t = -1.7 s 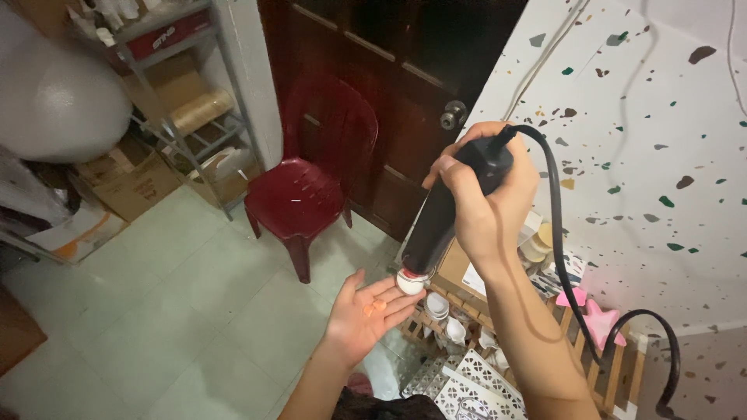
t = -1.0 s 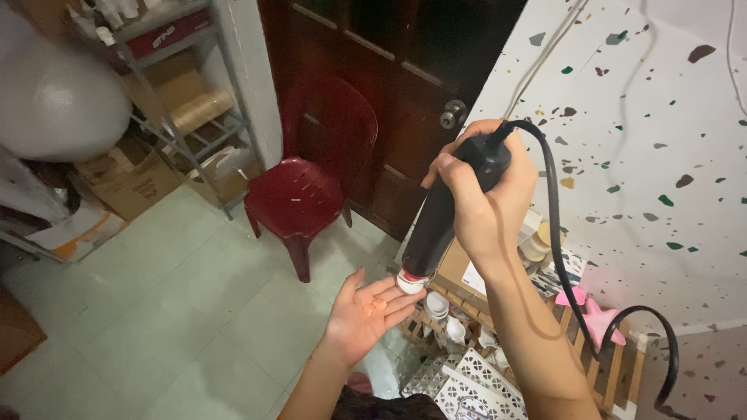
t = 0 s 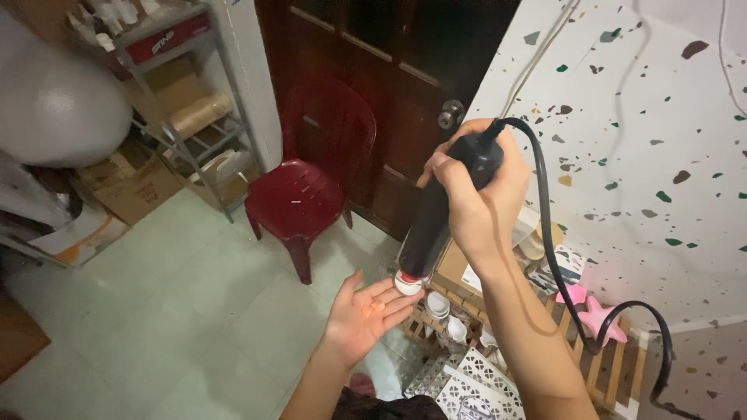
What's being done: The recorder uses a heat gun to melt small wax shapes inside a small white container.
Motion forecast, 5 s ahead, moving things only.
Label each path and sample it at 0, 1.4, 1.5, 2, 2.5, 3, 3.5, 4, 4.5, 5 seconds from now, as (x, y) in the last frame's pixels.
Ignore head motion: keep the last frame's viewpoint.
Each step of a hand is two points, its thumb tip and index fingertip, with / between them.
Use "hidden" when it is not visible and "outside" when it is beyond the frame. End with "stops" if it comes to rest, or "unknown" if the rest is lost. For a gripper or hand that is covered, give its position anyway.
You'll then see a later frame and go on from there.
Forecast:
black heat gun: (444, 203) (680, 296) (651, 334) (551, 315) (558, 313) stops
white tealight candle: (407, 285) (430, 279) (440, 277) (456, 271) (455, 258) (446, 258) (444, 261) (440, 264) stops
small orange wax shape: (377, 306) (399, 300) (409, 298) (426, 292) (428, 284) (427, 285) (449, 270) (441, 270) stops
small orange wax shape: (366, 312) (388, 304) (400, 301) (416, 298) (419, 290) (416, 295) (414, 300) (411, 305) stops
left hand: (360, 271)/(407, 278) (381, 263)/(430, 275) (390, 261)/(439, 274) (409, 259)/(452, 267) (401, 249)/(454, 254) (393, 257)/(445, 257) (392, 261)/(442, 260) (390, 266)/(439, 265) (389, 267)/(438, 267) (383, 264)/(433, 266)
right hand: (444, 158)/(455, 142) outside/(742, 319) (717, 380)/(706, 373) (581, 346)/(565, 345) (566, 320)/(561, 313) (427, 297)/(435, 273) (453, 278)/(459, 270) (445, 274)/(450, 266) (445, 275)/(444, 272) (437, 298)/(435, 285)

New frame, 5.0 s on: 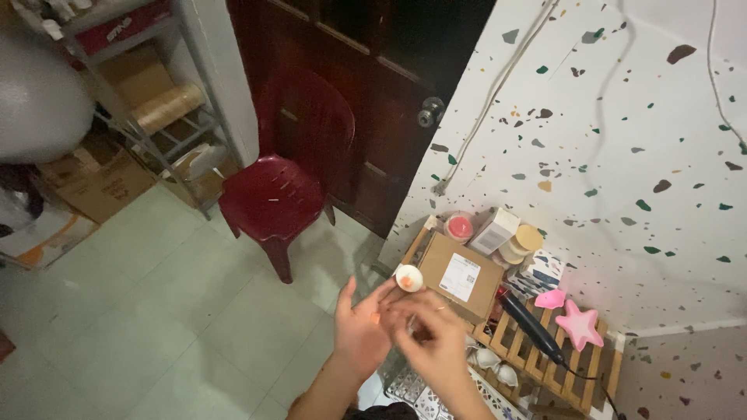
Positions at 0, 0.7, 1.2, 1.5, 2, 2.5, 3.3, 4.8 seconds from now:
white tealight candle: (409, 278) (405, 274) (400, 273) (403, 283) (411, 293) (411, 299) (410, 298) outside
small orange wax shape: (406, 282) (403, 278) (397, 276) (399, 286) (408, 295) (407, 300) (407, 299) (40, 344)
small orange wax shape: (377, 325) (376, 326) (373, 334) (406, 312) (420, 292) (420, 299) (416, 297) (47, 341)
left hand: (350, 279)/(404, 278) (340, 276)/(401, 271) (336, 275)/(397, 270) (348, 277)/(402, 279) (356, 279)/(407, 287) (358, 279)/(408, 292) (361, 281)/(411, 292) outside/(72, 356)
right hand: (404, 317)/(403, 304) (371, 341)/(372, 318) (374, 344)/(375, 325) (407, 329)/(413, 309) (422, 302)/(440, 270) (429, 307)/(438, 263) (428, 290)/(425, 268) (43, 355)/(41, 288)

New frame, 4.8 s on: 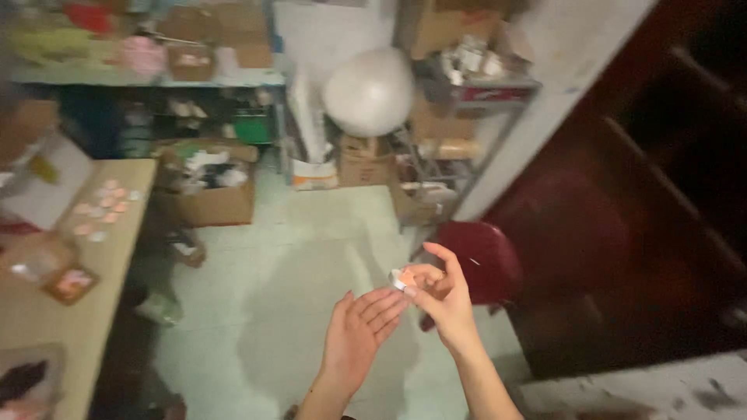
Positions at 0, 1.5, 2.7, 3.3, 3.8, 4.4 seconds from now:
white tealight candle: (403, 279) (147, 191) (114, 172) stops
small cardboard box of wax shapes: hidden (103, 300) (103, 300) (106, 289) outside outside
left hand: (349, 293)/(386, 292) outside/(24, 348) outside (14, 409)/(26, 400) outside outside
right hand: (407, 288)/(426, 246) (163, 207)/(169, 189) (134, 248)/(135, 245) (88, 272)/(93, 279) outside outside

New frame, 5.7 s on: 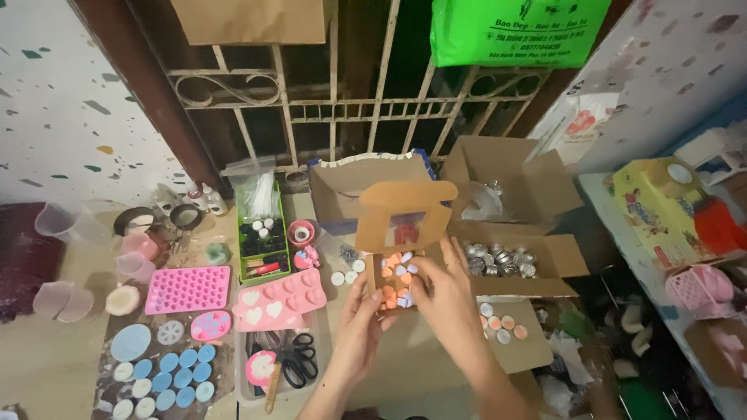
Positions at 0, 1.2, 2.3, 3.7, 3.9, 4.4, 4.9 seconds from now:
small cardboard box of wax shapes: (397, 281) (399, 294) (384, 294) (388, 291) (389, 292) (393, 295) (397, 296)
left hand: (375, 294)/(373, 269) (389, 305)/(390, 284) (361, 299)/(368, 290) (364, 297)/(371, 278) (366, 296)/(375, 277) (369, 301)/(377, 280) (381, 307)/(381, 286)
right hand: (415, 278)/(413, 258) (394, 288)/(398, 276) (463, 279)/(449, 275) (439, 292)/(429, 278) (448, 278)/(434, 274) (437, 282)/(430, 278) (408, 295)/(409, 293)

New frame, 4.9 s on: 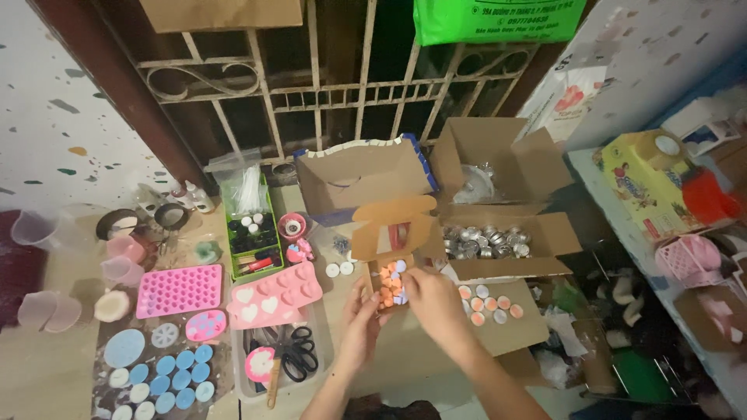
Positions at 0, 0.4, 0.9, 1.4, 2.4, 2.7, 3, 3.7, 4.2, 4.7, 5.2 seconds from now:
small cardboard box of wax shapes: (391, 283) (389, 286) (403, 301) (411, 333) (377, 331) stops
small lavender wax shape: hidden hidden hidden hidden (382, 294) (369, 298) (369, 298) (369, 298) (285, 297) (252, 302) (266, 294)
small lavender wax shape: hidden hidden hidden hidden hidden hidden hidden hidden (274, 316) (243, 317) (255, 308)
white tealight candle: (347, 268) (347, 268) (347, 268) (347, 268) (347, 268) (347, 268) (347, 268) (347, 268) (347, 268) (344, 261) (341, 253)
left hand: (375, 295)/(373, 274) (377, 299)/(375, 280) (392, 310)/(392, 294) (399, 333)/(398, 323) (380, 303)/(388, 289) (372, 304)/(377, 291) (363, 289)/(367, 281) (338, 280)/(364, 286) (273, 298)/(287, 286) (236, 300)/(252, 287) (250, 289)/(268, 279)
right hand: (401, 282)/(402, 280) (405, 285)/(406, 278) (398, 322)/(409, 312) (399, 348)/(402, 341) (392, 299)/(386, 301) (380, 301)/(374, 303) (378, 294)/(373, 300) (382, 290)/(362, 267) (375, 253)/(375, 252) (346, 283)/(341, 270) (346, 271)/(350, 250)

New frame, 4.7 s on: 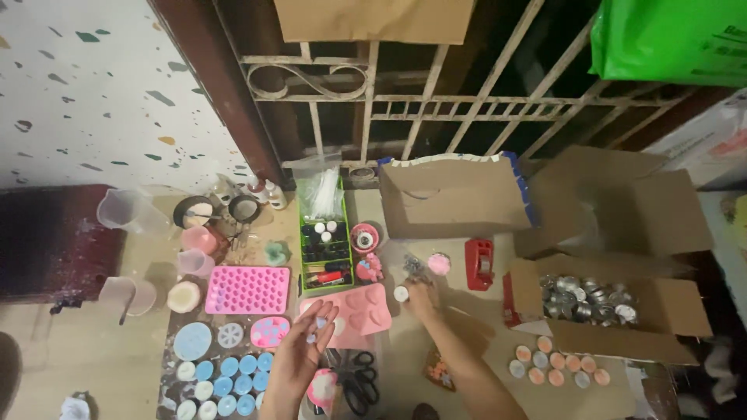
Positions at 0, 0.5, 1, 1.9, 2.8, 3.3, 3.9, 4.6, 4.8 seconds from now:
small lavender wax shape: (321, 323) (336, 318) (467, 389) outside hidden hidden hidden hidden hidden
small lavender wax shape: (312, 338) (325, 332) (460, 393) outside hidden hidden hidden hidden hidden
white tealight candle: (418, 290) (417, 281) (542, 415) hidden hidden hidden hidden hidden hidden
left hand: (307, 321)/(321, 305) (322, 311)/(339, 300) (470, 360)/(496, 383) outside unknown
right hand: (406, 300)/(403, 286) (412, 292)/(420, 271) (501, 404)/(539, 382) outside unknown

